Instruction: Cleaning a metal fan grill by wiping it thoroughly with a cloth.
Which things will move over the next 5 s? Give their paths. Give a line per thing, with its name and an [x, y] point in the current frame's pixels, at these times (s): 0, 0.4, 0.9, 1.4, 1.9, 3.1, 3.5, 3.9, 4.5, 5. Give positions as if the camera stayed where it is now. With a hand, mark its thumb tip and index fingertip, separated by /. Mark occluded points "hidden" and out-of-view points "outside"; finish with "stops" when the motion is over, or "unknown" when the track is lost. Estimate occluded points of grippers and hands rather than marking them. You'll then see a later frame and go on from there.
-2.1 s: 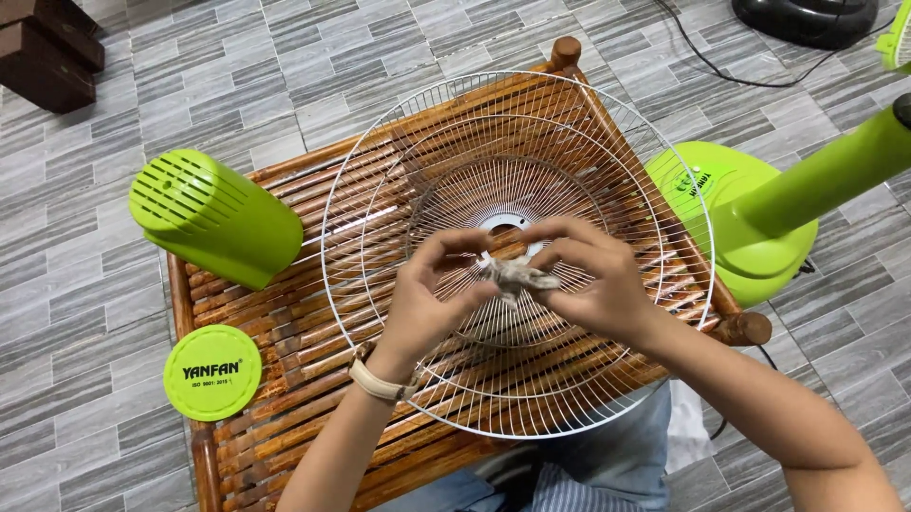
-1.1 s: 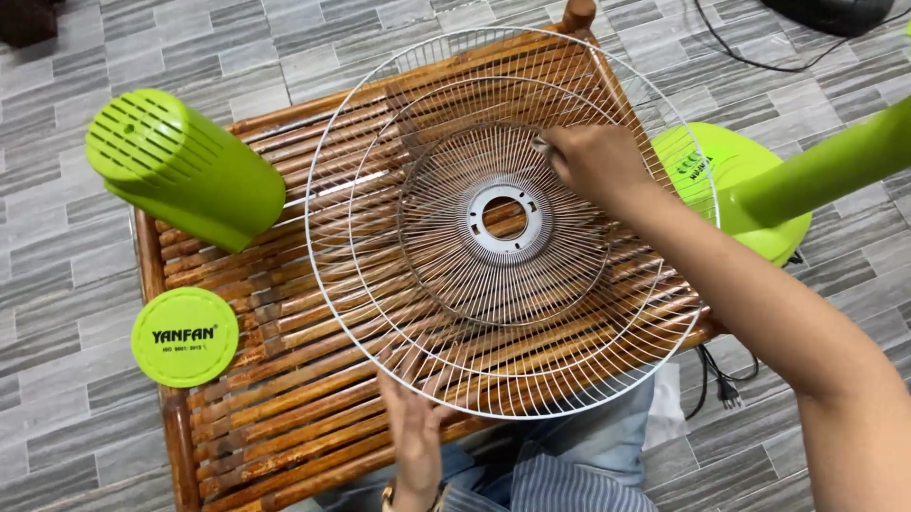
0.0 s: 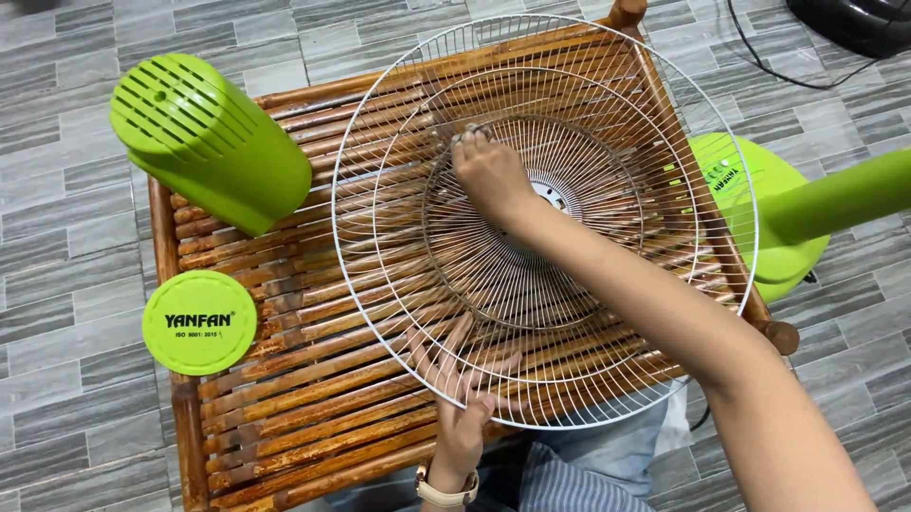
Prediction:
dirty gray crumpled wipe: [468, 135] [449, 152] [430, 187] [431, 220] [440, 245] [488, 295] [520, 270] [532, 222] [587, 154] [575, 141]
right hand: [470, 151]/[461, 140] [442, 179]/[431, 171] [437, 218]/[419, 212] [446, 252]/[430, 249] [461, 283]/[445, 276] [526, 326]/[501, 322] [543, 258]/[531, 258] [550, 206]/[540, 200] [600, 133]/[585, 123] [573, 178]/[561, 164]

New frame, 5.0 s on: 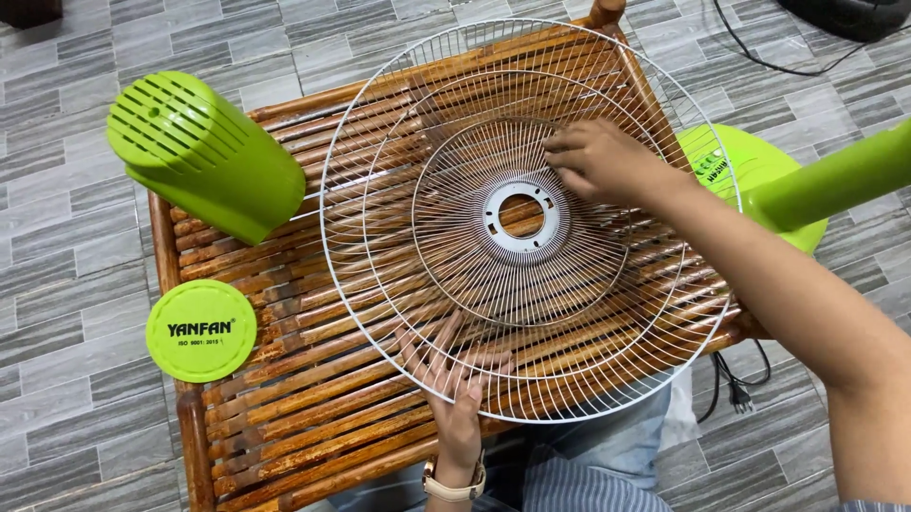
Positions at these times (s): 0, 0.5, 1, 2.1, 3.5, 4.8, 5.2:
white wire fan grill: [522, 219] [524, 219] [527, 218] [523, 218] [505, 217] stops
dirty gray crumpled wipe: [559, 137] [547, 126] [488, 123] [503, 85] [601, 202] [525, 318] [476, 318]
right hand: [559, 173]/[547, 160] [555, 122]/[549, 126] [492, 116]/[495, 126] [519, 106]/[518, 121] [618, 204]/[631, 209] [539, 330]/[538, 330] [488, 326]/[486, 324]

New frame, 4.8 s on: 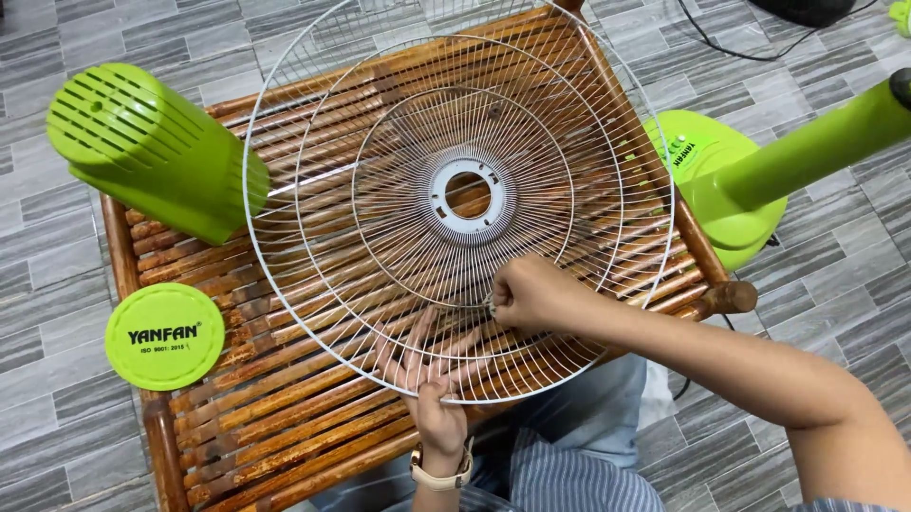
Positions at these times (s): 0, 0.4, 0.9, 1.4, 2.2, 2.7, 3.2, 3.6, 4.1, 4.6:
dirty gray crumpled wipe: [494, 302] [444, 304] [453, 282] [526, 175] [533, 142] [535, 174] [472, 173] [446, 170] hidden hidden
left hand: [448, 386]/[378, 341] [449, 388]/[381, 344] [448, 381]/[383, 332] [437, 370]/[375, 334] [439, 372]/[380, 339] [441, 373]/[381, 337] [436, 377]/[381, 337] [440, 378]/[379, 340] [443, 376]/[379, 338] [428, 380]/[382, 345]
right hand: [508, 312]/[507, 313] [457, 311]/[455, 310] [471, 280]/[470, 275] [546, 173]/[546, 168] [556, 131]/[553, 126] [541, 180]/[541, 170] [486, 166]/[463, 135] [450, 168]/[456, 169] [432, 201]/[436, 202] [443, 218]/[437, 223]

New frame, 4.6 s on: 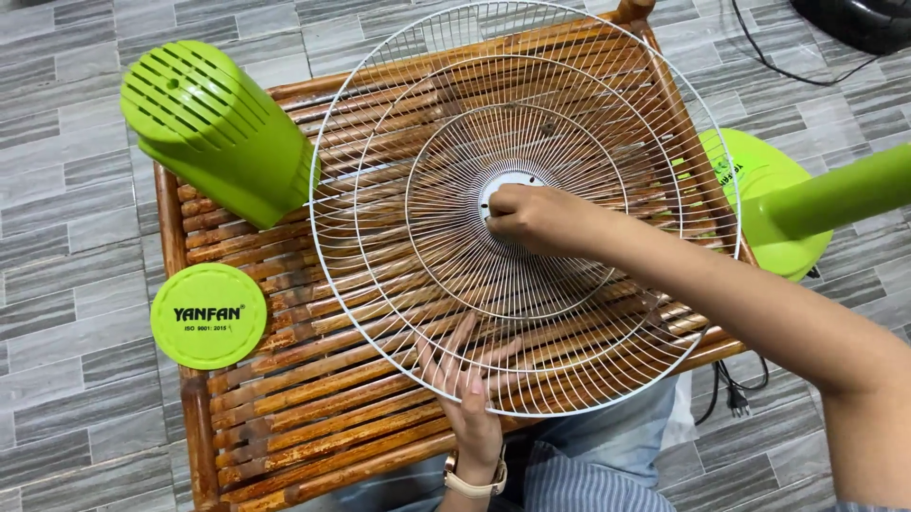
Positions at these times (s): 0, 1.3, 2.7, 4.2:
white wire fan grill: [518, 208] [537, 211] [536, 212] [529, 219]
left hand: [469, 384]/[423, 343] [485, 389]/[423, 334] [477, 384]/[419, 335] [466, 394]/[399, 337]
right hand: [497, 222]/[489, 226] [532, 182]/[510, 177] [568, 230]/[561, 228] outside

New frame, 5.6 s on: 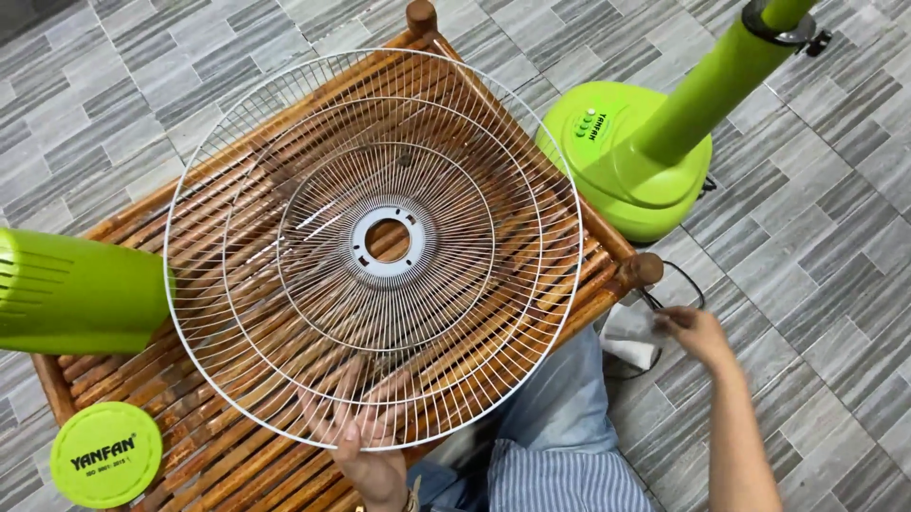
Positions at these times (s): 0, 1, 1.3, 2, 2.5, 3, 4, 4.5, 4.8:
clean white wipe: [631, 334] [436, 241] [366, 245] [355, 332] [371, 325] [394, 325] [297, 309] [285, 253] [333, 133]
left hand: [358, 422]/[291, 394] [378, 420]/[313, 401] [377, 419]/[319, 397] [379, 421]/[315, 396] [374, 425]/[310, 393] [382, 421]/[315, 390] [393, 422]/[321, 391] [391, 418]/[321, 386] [380, 414]/[316, 390]
right hand: [663, 323]/[660, 317] [466, 221]/[445, 209] [396, 271]/[373, 265] [422, 399]/[364, 361] [435, 392]/[377, 342] [473, 403]/[412, 354] [348, 350]/[303, 305] [313, 303]/[288, 246] [328, 182]/[340, 119]

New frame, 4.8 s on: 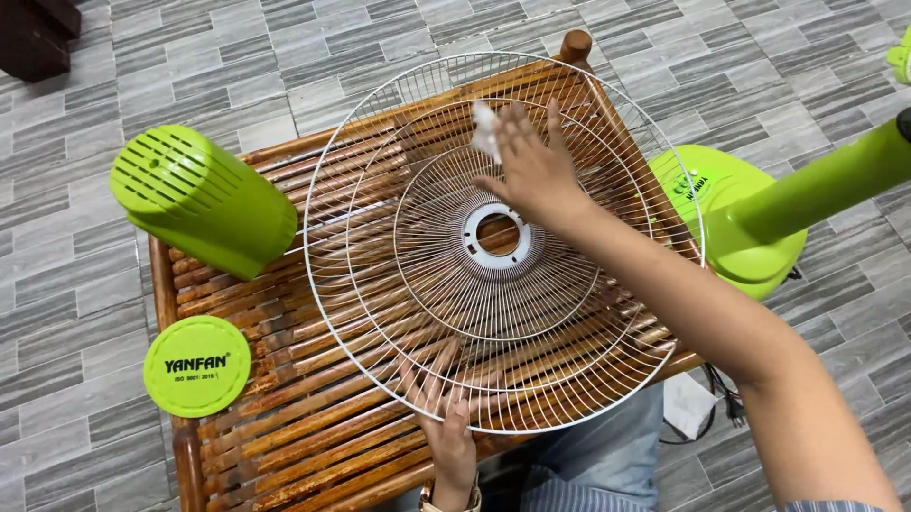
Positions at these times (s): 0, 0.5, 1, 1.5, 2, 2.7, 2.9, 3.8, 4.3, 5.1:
white wire fan grill: [498, 238] [497, 238] [497, 241] [485, 252] [458, 288] [482, 261] [494, 262] [507, 247] stops
clean white wipe: [487, 131] [542, 110] [543, 176] [532, 200] [538, 230] [552, 210] [584, 185] [463, 162] [425, 173] [451, 145]
left hand: [464, 405]/[405, 365] [465, 405]/[404, 369] [470, 405]/[406, 368] [455, 395]/[420, 353] [415, 425]/[369, 362] [356, 303]/[323, 270] [438, 406]/[386, 359] [433, 391]/[366, 351] [438, 393]/[369, 355] [434, 387]/[367, 351]
right hand: [473, 174]/[497, 120] [564, 117]/[551, 98] [569, 185]/[567, 197] [541, 204]/[576, 216] [554, 258]/[544, 242] [566, 220]/[557, 207] [597, 196]/[591, 172] [470, 177]/[470, 170] [437, 194]/[437, 184] [459, 162]/[461, 151]

